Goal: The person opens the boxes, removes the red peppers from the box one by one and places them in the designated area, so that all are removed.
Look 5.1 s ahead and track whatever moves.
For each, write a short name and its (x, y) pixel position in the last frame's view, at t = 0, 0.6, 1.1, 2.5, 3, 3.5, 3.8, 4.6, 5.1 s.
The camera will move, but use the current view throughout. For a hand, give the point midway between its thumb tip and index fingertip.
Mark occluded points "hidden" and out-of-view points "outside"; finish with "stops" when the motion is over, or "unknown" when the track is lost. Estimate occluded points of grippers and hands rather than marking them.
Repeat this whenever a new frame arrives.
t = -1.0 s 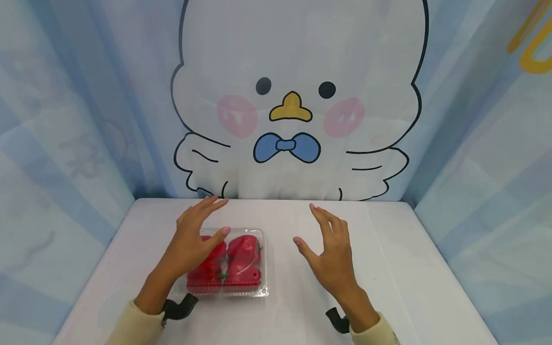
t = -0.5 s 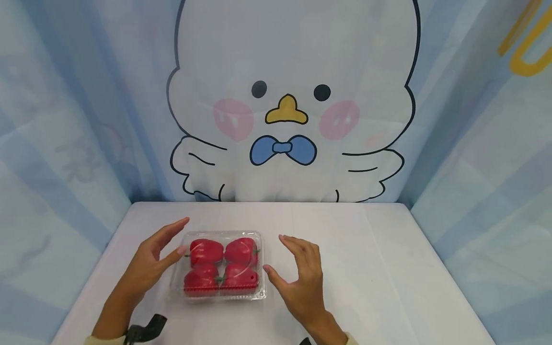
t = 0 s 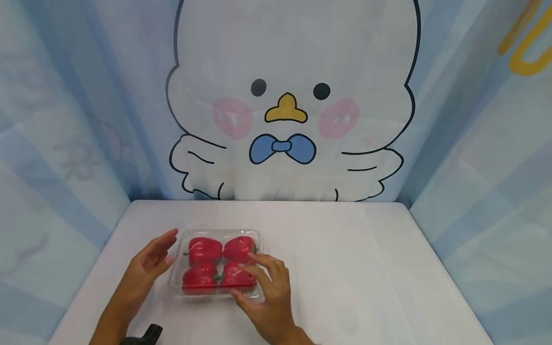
left hand: (180, 241) (178, 251) (178, 251) (177, 251) (176, 255) (184, 260) stops
right hand: (239, 276) (213, 295) (214, 294) (217, 287) (218, 287) (218, 283) (219, 279) (219, 267) (220, 255)

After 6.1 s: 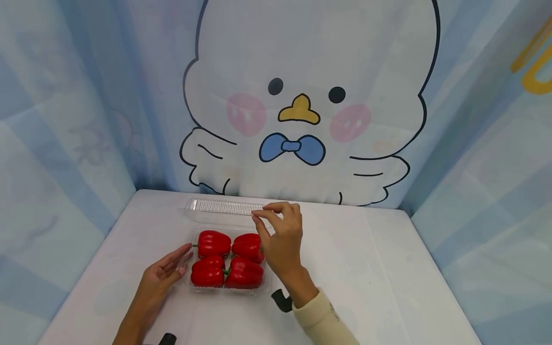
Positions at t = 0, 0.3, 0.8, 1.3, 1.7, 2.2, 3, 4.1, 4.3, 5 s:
right hand: (256, 212) (265, 207) (273, 204) (275, 202) (274, 204) (274, 206) (272, 213) (273, 219) (274, 218) (264, 227)

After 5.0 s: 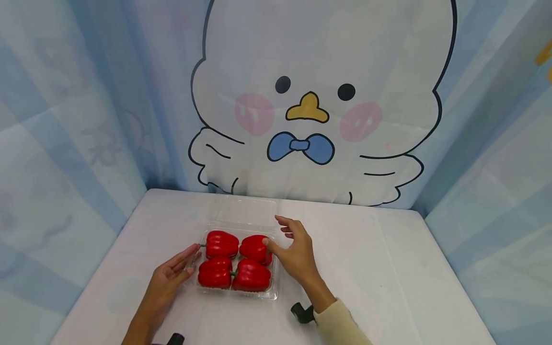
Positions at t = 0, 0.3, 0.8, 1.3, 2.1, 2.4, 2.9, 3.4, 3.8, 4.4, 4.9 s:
red bell pepper: (252, 276) (252, 276) (252, 276) (251, 274) (249, 273) (250, 272) (252, 268) (255, 264) (260, 260) (266, 258) (268, 256)
right hand: (272, 227) (264, 238) (253, 257) (247, 267) (247, 271) (246, 268) (246, 264) (250, 259) (256, 255) (263, 251) (266, 251)

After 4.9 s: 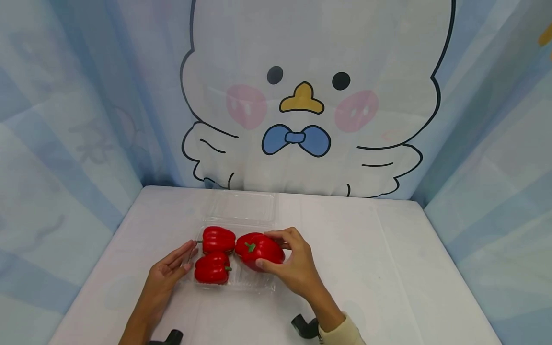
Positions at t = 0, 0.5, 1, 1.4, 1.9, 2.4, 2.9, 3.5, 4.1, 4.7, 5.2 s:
red bell pepper: (264, 251) (269, 250) (279, 250) (286, 251) (295, 254) (303, 249) (308, 245) stops
right hand: (262, 245) (268, 243) (277, 244) (287, 244) (296, 246) (303, 243) (307, 238) (303, 235) (268, 238) (249, 244) (250, 247)

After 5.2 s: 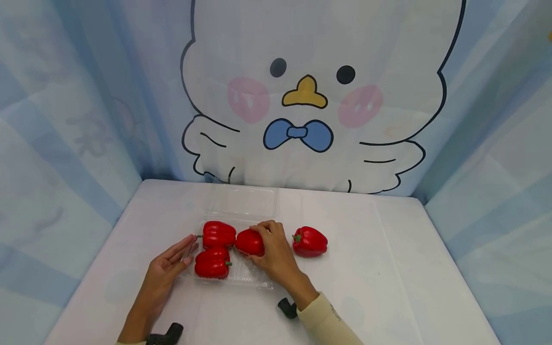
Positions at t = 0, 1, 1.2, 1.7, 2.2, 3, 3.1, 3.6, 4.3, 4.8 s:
red bell pepper: (251, 241) (261, 239) (267, 239) (285, 241) (297, 244) (313, 255) (313, 257) (315, 267) (312, 268) (308, 271)
right hand: (251, 242) (261, 238) (267, 238) (284, 242) (296, 244) (312, 253) (313, 256) (315, 264) (312, 266) (310, 266)

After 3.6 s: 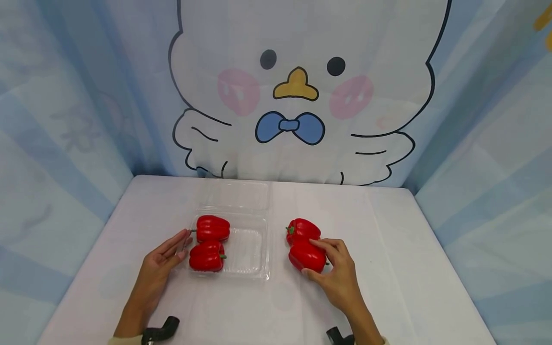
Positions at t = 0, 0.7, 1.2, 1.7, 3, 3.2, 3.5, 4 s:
right hand: (308, 255) (306, 256) (304, 256) (288, 244) (225, 251) (217, 251) (210, 254) (207, 252)

